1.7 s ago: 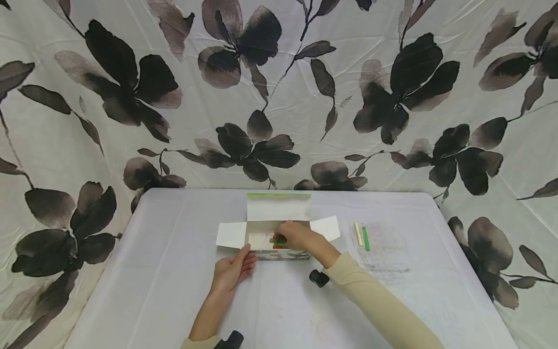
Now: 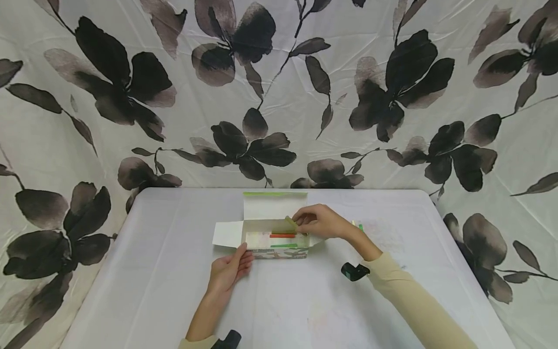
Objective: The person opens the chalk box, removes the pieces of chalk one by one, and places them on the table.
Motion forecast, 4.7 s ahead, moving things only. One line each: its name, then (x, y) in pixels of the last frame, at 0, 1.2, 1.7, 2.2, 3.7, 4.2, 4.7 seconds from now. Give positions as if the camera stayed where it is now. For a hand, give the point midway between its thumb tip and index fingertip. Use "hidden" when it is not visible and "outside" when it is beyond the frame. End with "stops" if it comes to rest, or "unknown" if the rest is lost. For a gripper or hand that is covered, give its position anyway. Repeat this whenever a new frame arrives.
olive-brown chalk stick: (295, 226) (353, 223) (366, 227) (371, 234) stops
right hand: (287, 225) (343, 215) (357, 223) (362, 231) (340, 203) (314, 203) (290, 216)

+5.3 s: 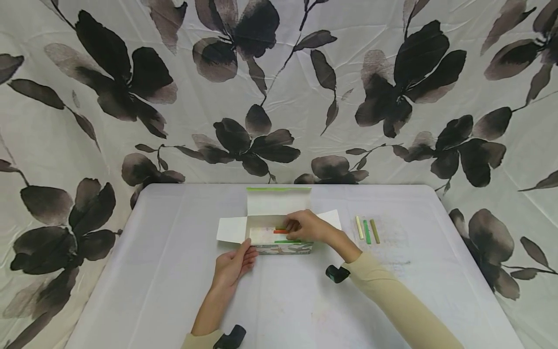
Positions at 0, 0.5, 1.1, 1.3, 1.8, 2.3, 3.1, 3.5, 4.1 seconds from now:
green chalk stick: (288, 242) (288, 242) (286, 240) (287, 234) (302, 218) (324, 210) (359, 220) (375, 227) (383, 235)
right hand: (277, 232) (277, 241) (277, 240) (278, 235) (290, 218) (313, 206) (349, 213) (364, 221) (372, 231)

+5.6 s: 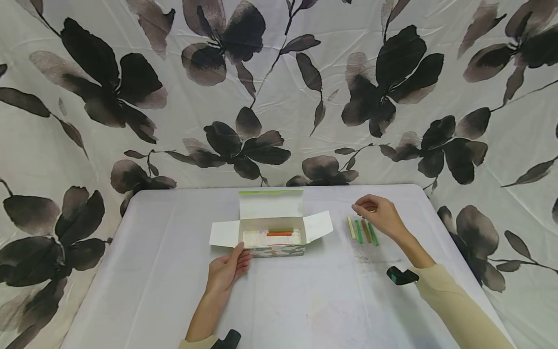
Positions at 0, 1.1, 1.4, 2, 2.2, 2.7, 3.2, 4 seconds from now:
red chalk stick: hidden hidden hidden hidden hidden hidden (276, 238) (307, 211)
right hand: (345, 206) (285, 213) (275, 220) (267, 238) (268, 242) (270, 245) (268, 233) (297, 209)

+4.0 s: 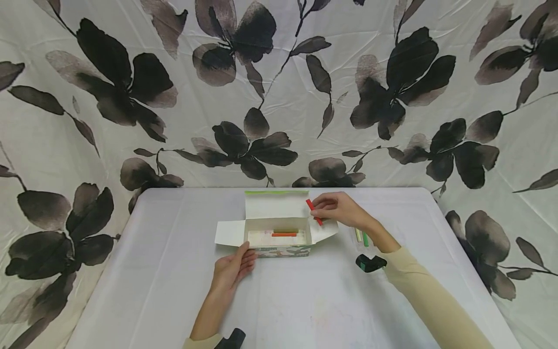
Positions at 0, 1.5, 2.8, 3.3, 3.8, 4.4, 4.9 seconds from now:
red chalk stick: (315, 213) (343, 229) stops
right hand: (303, 211) (333, 224) (335, 209) (316, 205) (290, 218) (275, 236) (275, 244)

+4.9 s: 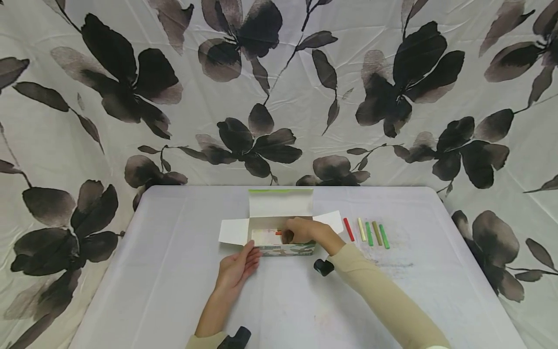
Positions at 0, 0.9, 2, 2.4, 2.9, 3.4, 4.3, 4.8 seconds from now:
orange chalk stick: hidden (293, 229) (339, 215) (351, 222) (356, 242) (355, 256) (353, 261) (353, 261)
right hand: (279, 242) (283, 231) (329, 217) (341, 224) (346, 242) (345, 256) (347, 240) (338, 217)

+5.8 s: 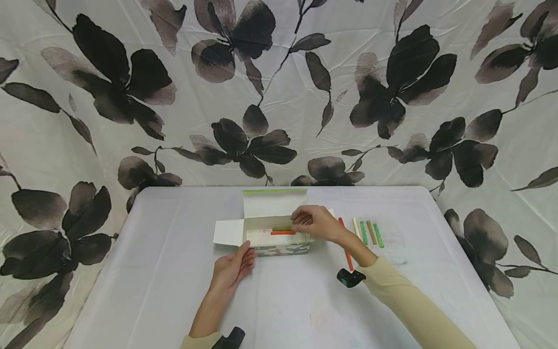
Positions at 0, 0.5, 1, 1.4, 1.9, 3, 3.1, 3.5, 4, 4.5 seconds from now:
green chalk stick: hidden hidden hidden hidden (281, 240) (311, 220) (316, 219) (333, 218) (352, 228) (361, 244)
right hand: (284, 224) (275, 235) (273, 243) (274, 244) (271, 239) (300, 216) (305, 216) (322, 216) (341, 225) (351, 240)

